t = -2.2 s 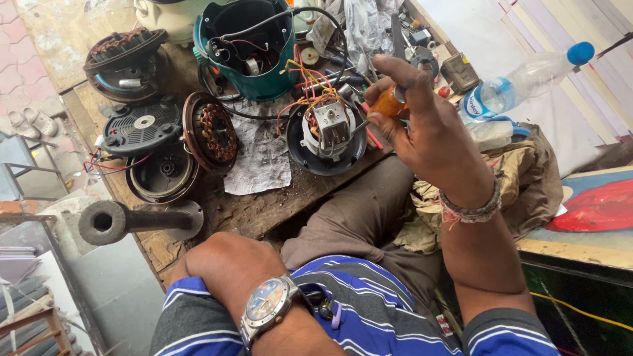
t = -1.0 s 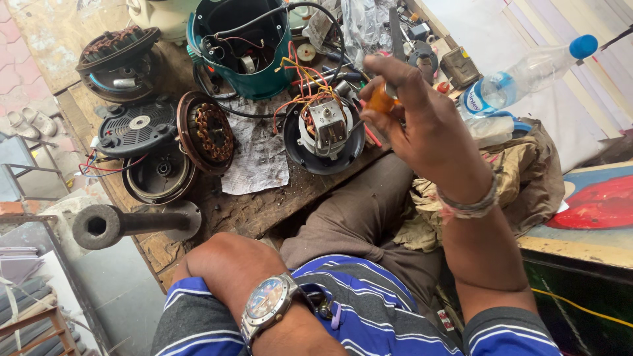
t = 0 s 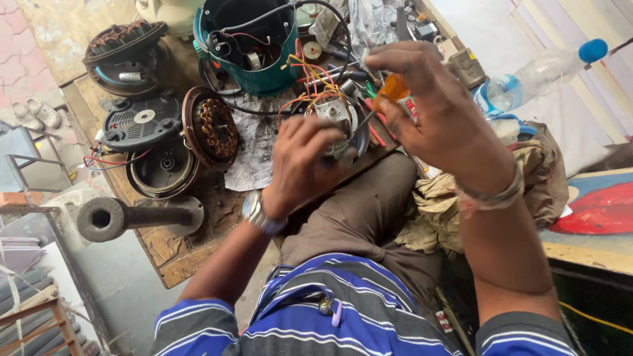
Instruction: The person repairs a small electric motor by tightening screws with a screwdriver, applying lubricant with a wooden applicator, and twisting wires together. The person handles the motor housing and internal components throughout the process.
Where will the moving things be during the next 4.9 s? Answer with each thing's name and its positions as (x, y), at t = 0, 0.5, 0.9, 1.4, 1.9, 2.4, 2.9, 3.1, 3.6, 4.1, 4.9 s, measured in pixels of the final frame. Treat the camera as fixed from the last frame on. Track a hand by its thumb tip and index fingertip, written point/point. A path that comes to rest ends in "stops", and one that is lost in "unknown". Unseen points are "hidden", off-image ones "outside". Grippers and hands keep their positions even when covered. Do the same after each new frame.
orange-handled screwdriver: (390, 93) (386, 87) (380, 90) (383, 90) (374, 101) (372, 101) (370, 101) (369, 100) (372, 101) (371, 103) (367, 107)
silver electric motor with colored wires: (333, 119) (332, 120) (332, 120) (333, 120) (332, 121) (334, 124) (331, 130) stops
left hand: (352, 155)/(343, 139) (349, 140)/(352, 119) (351, 136)/(353, 117) (352, 135)/(352, 119) (352, 134)/(352, 117) (354, 143)/(353, 122) stops
right hand: (368, 105)/(377, 58) (364, 99)/(383, 49) (356, 102)/(371, 44) (370, 106)/(365, 62) (364, 130)/(357, 87) (341, 66)/(331, 75) (345, 86)/(323, 80) (339, 107)/(340, 79) (347, 119)/(361, 116) (344, 104)/(341, 95) (358, 110)/(357, 128)

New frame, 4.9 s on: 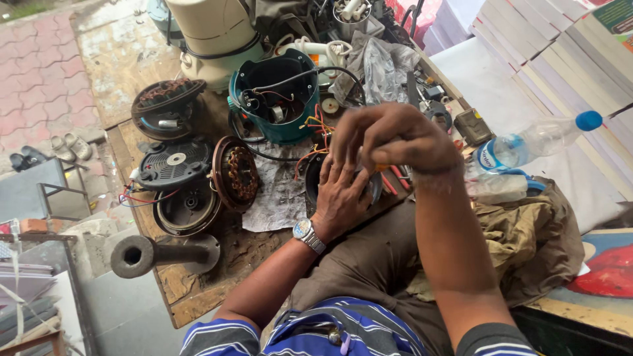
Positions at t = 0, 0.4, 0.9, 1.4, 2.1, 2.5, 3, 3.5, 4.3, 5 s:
right hand: (374, 166)/(372, 180) (395, 119)/(373, 125) (409, 129)/(395, 127) (378, 135)/(364, 142) (396, 141)/(387, 135) (400, 144)/(380, 154) (404, 166)/(391, 180) (365, 145)/(366, 155) (381, 134)/(363, 146) (397, 127)/(385, 124)

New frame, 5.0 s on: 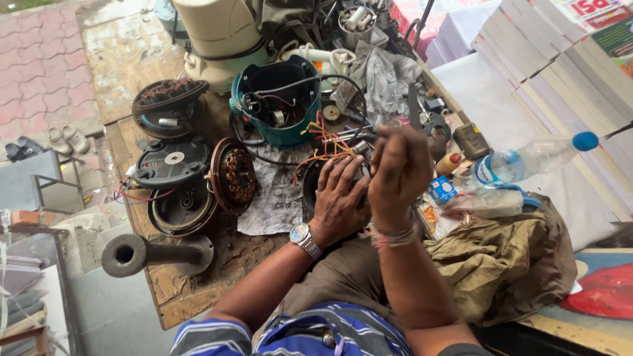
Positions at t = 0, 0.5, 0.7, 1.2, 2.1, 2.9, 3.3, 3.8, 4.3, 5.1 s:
orange-handled screwdriver: hidden (379, 171) (385, 176) (380, 161) (379, 164) (392, 161) (394, 161) (397, 161) (400, 160) (389, 161)
right hand: (397, 137)/(385, 134) (387, 127)/(372, 139) (421, 142)/(403, 145) (412, 120)/(397, 118) (379, 129)/(372, 145) (402, 172)/(392, 184) (384, 134)/(375, 133) (403, 127)/(384, 137) (416, 161)/(404, 180) (416, 145)/(401, 164)

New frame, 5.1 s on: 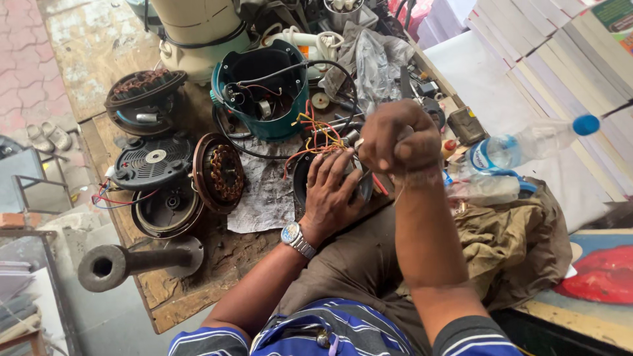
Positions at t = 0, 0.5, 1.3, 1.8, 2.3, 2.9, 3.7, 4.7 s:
orange-handled screwdriver: (379, 161) (374, 160) (388, 166) (383, 173) (376, 175) (372, 172) hidden hidden
right hand: (407, 148)/(392, 166) (408, 114)/(380, 128) (428, 121)/(400, 140) (408, 129)/(383, 148) (401, 126)/(376, 147) (400, 126)/(376, 144) (389, 136)/(376, 150) (378, 133)/(363, 138)

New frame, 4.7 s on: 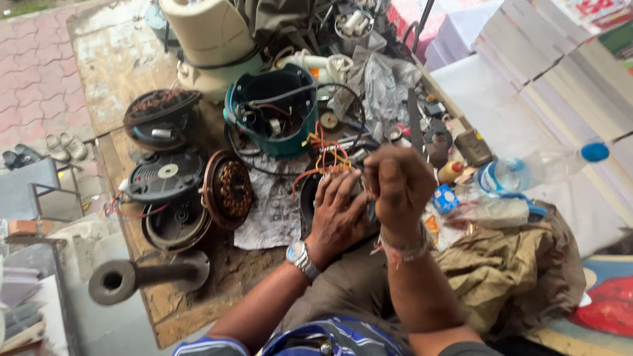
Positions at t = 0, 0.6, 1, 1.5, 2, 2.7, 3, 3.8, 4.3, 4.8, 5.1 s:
orange-handled screwdriver: hidden hidden hidden hidden (377, 201) (392, 186) (397, 181) stops
silver electric motor with colored wires: (340, 198) (338, 200) (337, 202) (342, 199) (339, 198) (336, 193) (339, 189) (340, 183) (339, 187) (320, 164) (320, 177)
left hand: (366, 209)/(369, 191) (369, 216)/(367, 193) (370, 217)/(368, 194) (365, 216)/(367, 194) (365, 213)/(365, 195) (363, 209)/(365, 191) (359, 220)/(360, 192) (336, 227)/(310, 188) (346, 215)/(304, 162) (320, 177)/(292, 133) (295, 181)/(309, 156)
right hand: (387, 159)/(371, 162) (381, 211)/(366, 210) (386, 166)/(377, 176) (408, 194)/(396, 202) (389, 200)/(375, 202) (387, 155)/(380, 164) (405, 147)/(417, 150) (396, 196)/(403, 183) (358, 230)/(359, 220) (357, 233)/(356, 223) (362, 211)/(346, 194)

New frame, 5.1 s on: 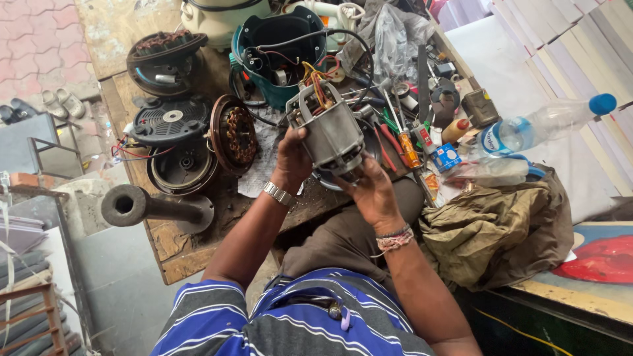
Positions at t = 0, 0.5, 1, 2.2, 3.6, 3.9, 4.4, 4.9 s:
silver electric motor with colored wires: (328, 130) (334, 141) (336, 144) (329, 151) (341, 152) (343, 147) stops
left hand: (304, 131)/(318, 110) (307, 150)/(325, 114) (307, 154)/(326, 113) (294, 153)/(333, 125) (311, 155)/(339, 123) (314, 153)/(337, 120) (313, 152)/(338, 119) (319, 155)/(345, 119)
right hand: (370, 164)/(354, 149) (369, 168)/(352, 156) (367, 174)/(354, 156) (337, 197)/(361, 158) (359, 186)/(360, 162) (349, 193)/(363, 162) (367, 181)/(360, 161) (370, 180)/(356, 168)

